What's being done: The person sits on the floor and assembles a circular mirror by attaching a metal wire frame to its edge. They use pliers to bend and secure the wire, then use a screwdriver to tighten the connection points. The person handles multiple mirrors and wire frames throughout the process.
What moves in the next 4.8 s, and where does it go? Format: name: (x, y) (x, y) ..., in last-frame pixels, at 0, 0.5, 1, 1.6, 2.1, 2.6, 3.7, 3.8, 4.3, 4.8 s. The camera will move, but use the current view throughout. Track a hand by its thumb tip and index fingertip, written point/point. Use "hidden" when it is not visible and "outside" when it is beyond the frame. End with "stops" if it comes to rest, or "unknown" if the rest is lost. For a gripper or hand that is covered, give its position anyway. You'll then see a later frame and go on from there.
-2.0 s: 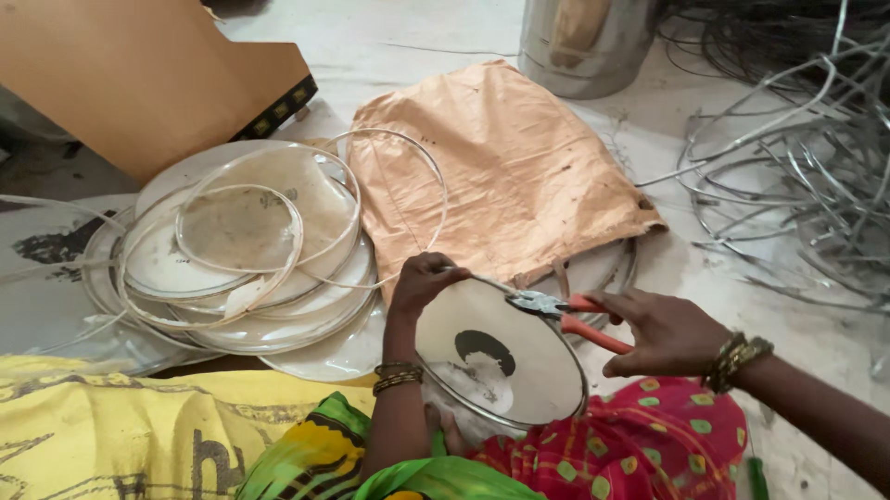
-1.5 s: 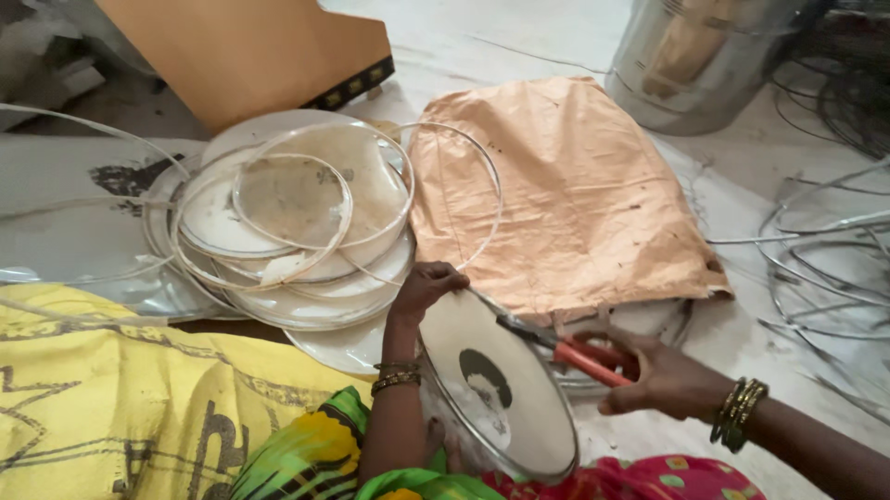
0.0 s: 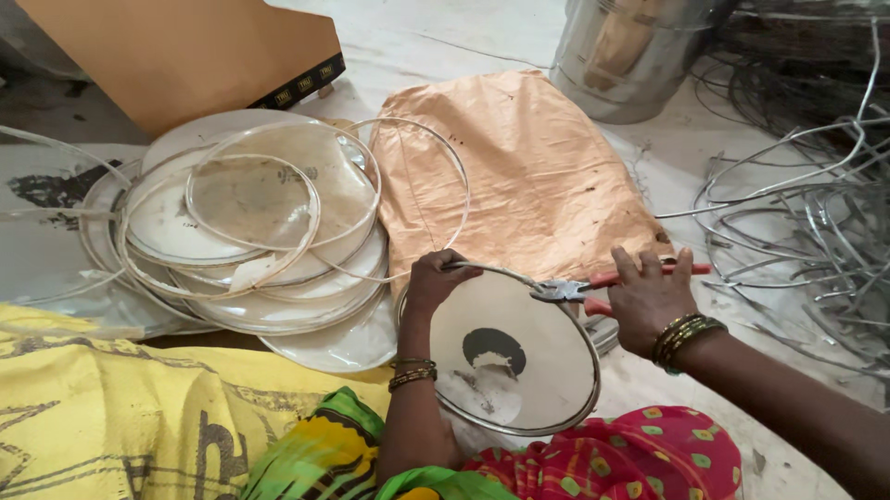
round white disc with metal rim: (501, 349) (500, 351) (488, 361) (511, 253) (545, 232) (562, 245) (500, 185) (499, 181) (506, 183) (502, 190)
red-handled pliers: (595, 290) (571, 308) (553, 320) (679, 335) (606, 298) (601, 304) (557, 415) (553, 410) (543, 390) (512, 355)
left hand: (478, 272)/(465, 267) (471, 274)/(462, 270) (446, 275)/(443, 271) (421, 218)/(413, 228) (576, 317)/(558, 305) (572, 332)/(564, 317) (465, 228)/(435, 187) (468, 227)/(435, 185) (475, 233)/(445, 191) (499, 207)/(486, 174)
right hand: (618, 312)/(615, 295) (604, 347)/(602, 327) (548, 372)/(551, 340) (642, 346)/(647, 342) (576, 314)/(583, 308) (575, 329)/(584, 329) (582, 453)/(527, 413) (580, 448)/(520, 409) (566, 422)/(510, 392) (516, 369)/(488, 342)

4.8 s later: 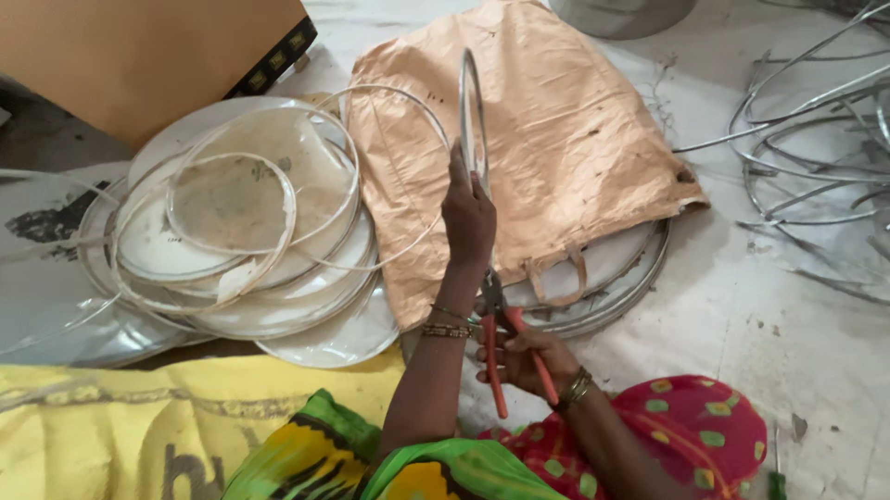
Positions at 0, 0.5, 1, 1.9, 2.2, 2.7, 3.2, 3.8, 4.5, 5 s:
round white disc with metal rim: (474, 150) (450, 131) (436, 134) (440, 197) (437, 221) (441, 216) (482, 227) (469, 229) (482, 226) (492, 287)
red-handled pliers: (503, 333) (494, 356) (515, 333) (487, 393) stops
small red screwdriver: hidden hidden hidden outside outside outside outside outside (838, 419) (737, 302)
green-handled screwdriver: (776, 479) (776, 479) (776, 479) (776, 479) (776, 479) (776, 479) (786, 476) outside outside hidden
left hand: (474, 170)/(452, 135) (413, 99)/(398, 73) (387, 107)/(370, 82) (390, 145)/(372, 74) (394, 184)/(393, 143) (428, 175)/(392, 132) (466, 202)/(470, 182) (458, 180)/(459, 183) (487, 245)/(478, 221) (458, 254)/(434, 236)
right hand: (512, 345)/(484, 316) (534, 337)/(499, 309) (522, 367)/(498, 331) (496, 342)/(498, 329) (510, 298)/(513, 277) (656, 272)/(663, 271) (753, 462)/(804, 456) outside outside/(880, 463) (746, 336)/(740, 309)

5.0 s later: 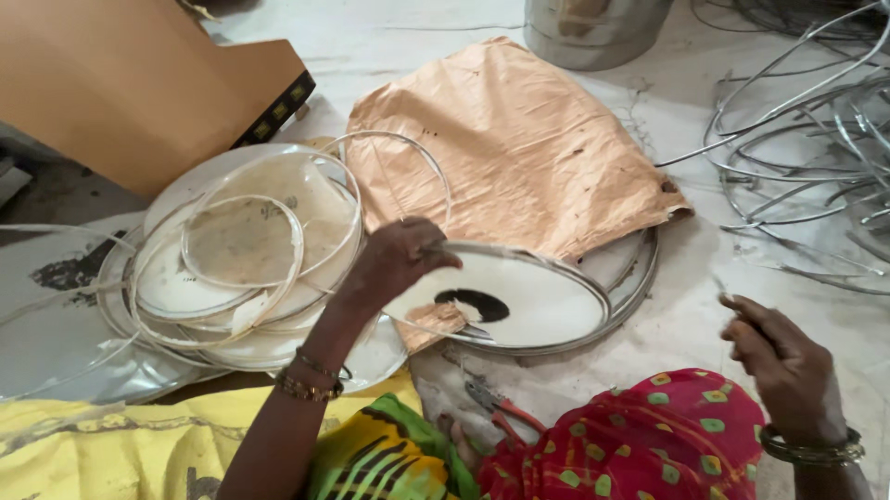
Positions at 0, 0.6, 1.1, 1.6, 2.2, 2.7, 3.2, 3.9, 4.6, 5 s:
round white disc with metal rim: (494, 299) (508, 335) (487, 323) (511, 340) (491, 367) (486, 365) (488, 367) (495, 376) (488, 387) (483, 369)
small red screwdriver: (726, 296) (596, 302) (600, 304) (537, 312) (553, 344) (522, 325) (516, 320) (503, 321) (494, 347) (490, 308)
left hand: (459, 269)/(435, 254) (462, 334)/(458, 322) (461, 311)/(447, 307) (498, 418)/(523, 342) (452, 319)/(454, 308) (454, 311)/(456, 311) (460, 315)/(461, 313) (465, 324)/(464, 317) (443, 337)/(447, 323) (447, 310)/(449, 303)
right hand: (740, 330)/(732, 304) (615, 324)/(609, 303) (588, 323)/(585, 323) (525, 328)/(537, 307) (555, 365)/(543, 333) (533, 338)/(526, 319) (532, 337)/(522, 318) (526, 338)/(515, 318) (516, 356)/(500, 356) (515, 320)/(507, 311)

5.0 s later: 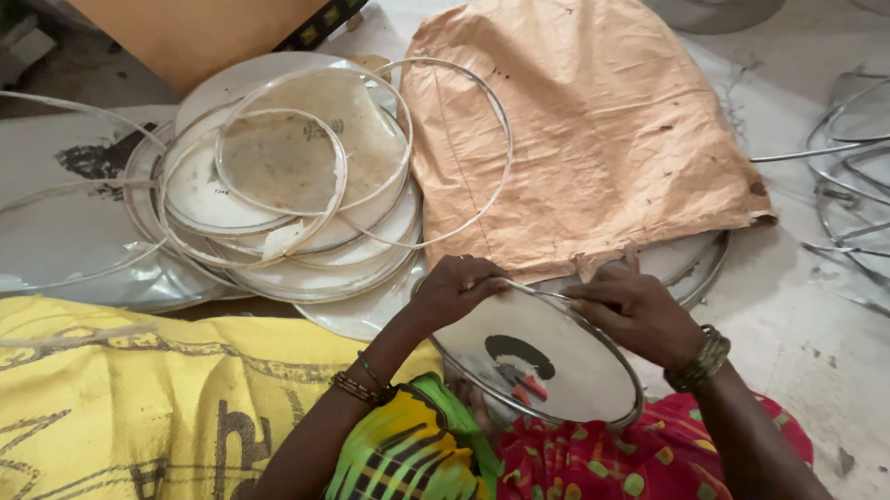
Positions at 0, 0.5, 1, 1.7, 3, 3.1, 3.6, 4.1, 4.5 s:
round white disc with metal rim: (534, 356) (521, 328) (523, 332) (522, 343) (530, 358) (531, 363) (529, 367) (531, 379) (526, 354)
small red screwdriver: (560, 296) (541, 276) (544, 281) (563, 293) hidden hidden (538, 302) (540, 290) (541, 281)
left hand: (505, 285)/(507, 277) (501, 254)/(499, 251) (502, 253)/(499, 252) (494, 270)/(496, 264) (495, 286)/(500, 279) (497, 289)/(504, 282) (491, 296)/(498, 289) (493, 310)/(506, 297) (498, 285)/(502, 273)
right hand: (578, 311)/(568, 298) (543, 292)/(540, 285) (542, 299)/(549, 292) (568, 310)/(565, 289) (555, 298)/(560, 321) (554, 302)/(553, 321) (553, 305)/(540, 300) (522, 313)/(512, 316) (553, 283)/(554, 286)

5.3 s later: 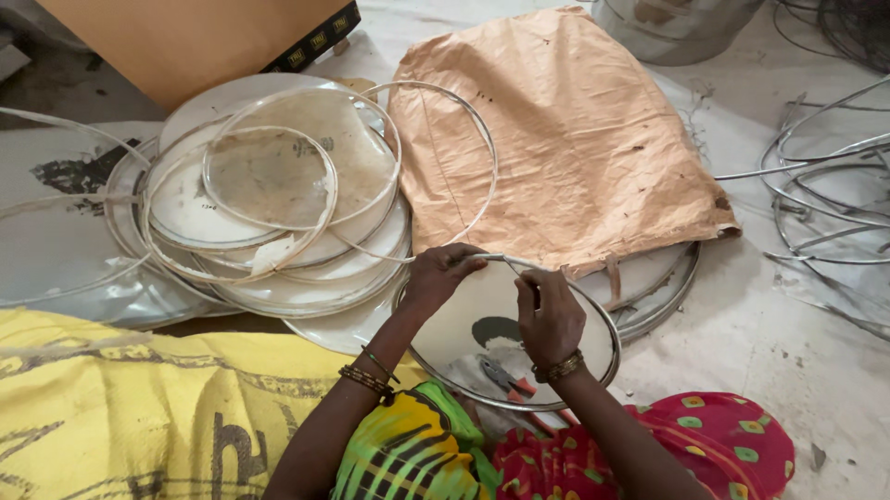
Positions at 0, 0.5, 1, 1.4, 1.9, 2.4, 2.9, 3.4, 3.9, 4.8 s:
round white disc with metal rim: (506, 333) (509, 331) (512, 340) (512, 342) (520, 367) (521, 370) (514, 353) stops
small red screwdriver: (520, 275) (524, 274) (539, 276) (528, 272) (529, 292) (549, 270) (570, 246) (563, 269) (540, 288) (521, 274)
left hand: (484, 263)/(482, 256) (487, 259)/(483, 252) (482, 270)/(484, 262) (482, 273)/(486, 265) (489, 300)/(497, 289) (480, 308)/(489, 297) (472, 287)/(478, 276) stops
right hand: (519, 281)/(525, 278) (521, 282)/(531, 281) (548, 287)/(554, 278) (541, 283)/(543, 275) (536, 282)/(549, 303) (494, 316)/(481, 317) (591, 262)/(570, 253) (586, 284)/(567, 275) (560, 302)/(549, 282) (558, 273)/(532, 266)

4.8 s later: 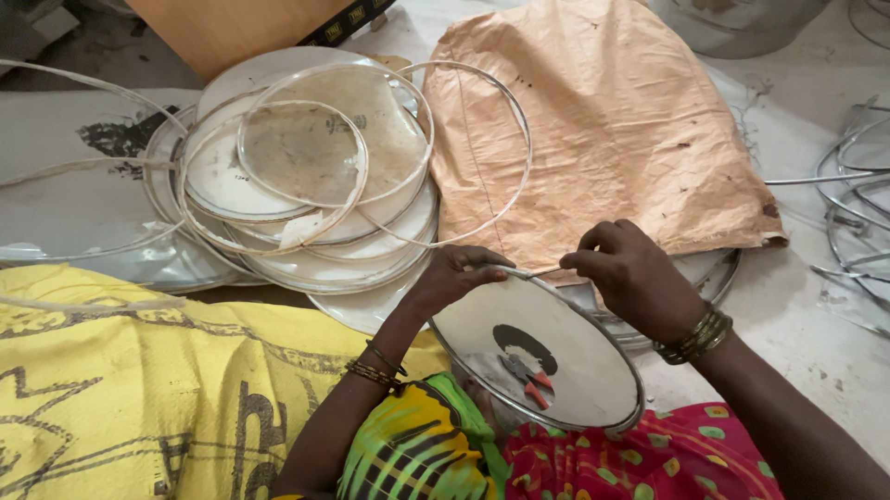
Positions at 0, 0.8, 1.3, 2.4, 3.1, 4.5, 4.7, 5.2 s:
round white disc with metal rim: (537, 349) (536, 347) (537, 358) (531, 318) (532, 322) (542, 336) stops
small red screwdriver: (553, 268) (544, 269) (546, 283) (540, 255) (549, 264) (555, 275) (559, 267) (571, 257)
left hand: (504, 276)/(510, 268) (501, 274)/(506, 262) (503, 281)/(512, 270) (500, 245)/(502, 237) (498, 247)/(502, 242) (524, 274)/(503, 260) (530, 278)/(509, 263) (521, 274)/(491, 267)
right hand: (592, 270)/(565, 261) (568, 271)/(555, 262) (558, 284)/(551, 281) (554, 285)/(539, 248) (557, 278)/(562, 266) (564, 301)/(560, 275) (562, 276)/(560, 274) (592, 263)/(585, 254)

